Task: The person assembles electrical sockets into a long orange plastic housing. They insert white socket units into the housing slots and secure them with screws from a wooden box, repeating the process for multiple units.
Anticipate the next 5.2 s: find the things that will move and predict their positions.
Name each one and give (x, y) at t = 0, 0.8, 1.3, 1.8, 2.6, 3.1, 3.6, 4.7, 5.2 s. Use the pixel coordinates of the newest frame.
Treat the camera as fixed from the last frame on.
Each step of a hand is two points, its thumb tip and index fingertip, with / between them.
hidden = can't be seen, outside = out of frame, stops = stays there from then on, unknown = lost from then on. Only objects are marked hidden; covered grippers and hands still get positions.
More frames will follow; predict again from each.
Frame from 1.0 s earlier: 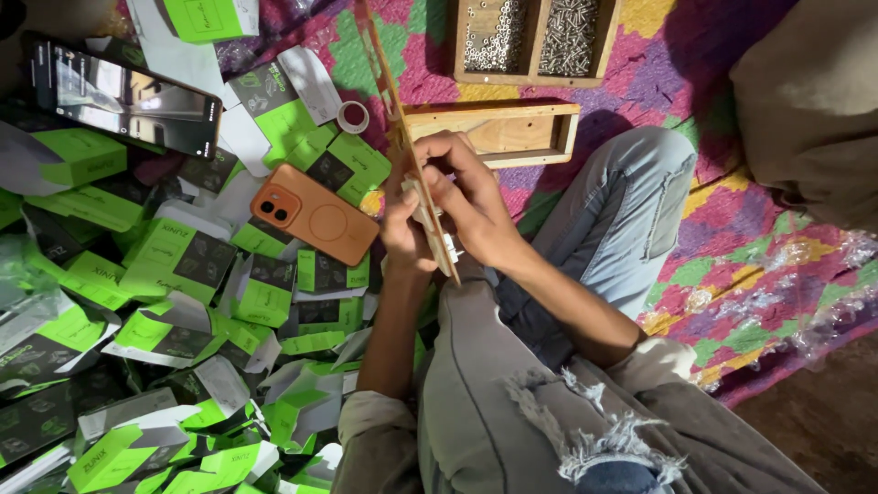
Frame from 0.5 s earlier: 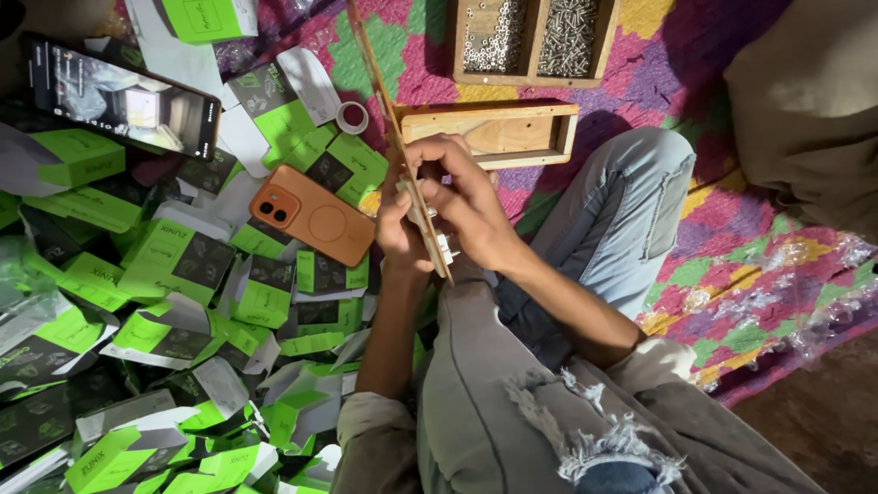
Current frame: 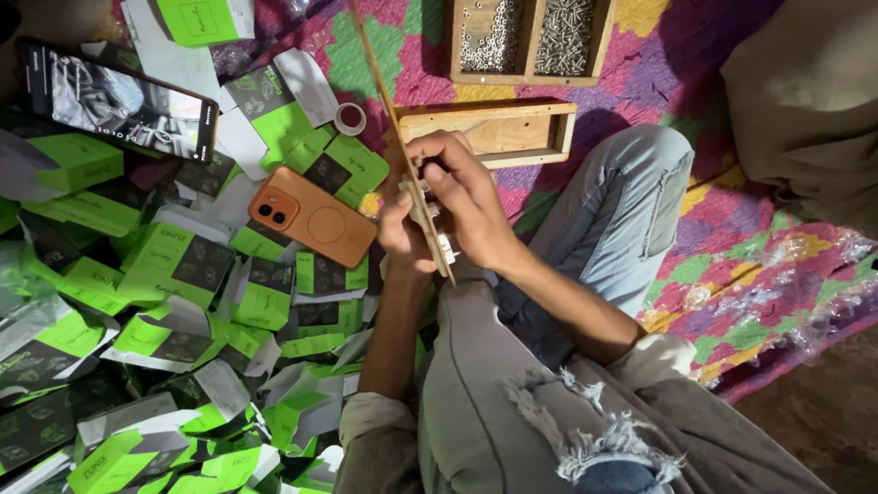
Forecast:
long orange socket housing plate: (403, 144) (412, 144) (476, 105) (484, 122) (452, 150) (453, 147) (453, 144) (454, 149) (445, 143)
left hand: (401, 195)/(419, 149) (422, 190)/(419, 144) (397, 172)/(403, 132) (370, 185)/(375, 129) (403, 169)/(386, 145) (410, 157)/(397, 141) (409, 155)/(394, 138) (408, 159)/(395, 144) (401, 152)/(386, 136)
right hand: (427, 173)/(412, 158) (456, 147)/(421, 149) (500, 127)/(491, 120) (499, 155)/(500, 137) (467, 202)/(474, 211) unknown

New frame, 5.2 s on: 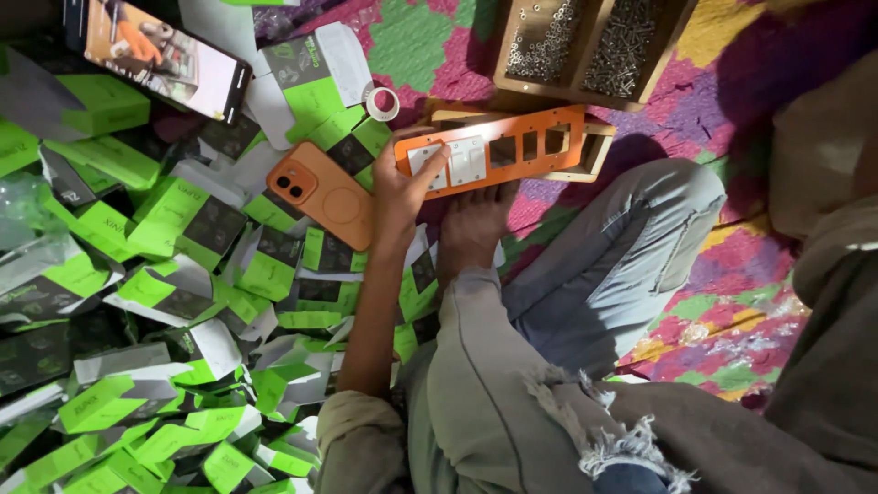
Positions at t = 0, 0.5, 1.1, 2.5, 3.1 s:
left hand: (448, 153)/(435, 135) (449, 155)/(442, 145) (450, 152)/(442, 141) (516, 182)/(506, 124) (504, 182)/(491, 117)

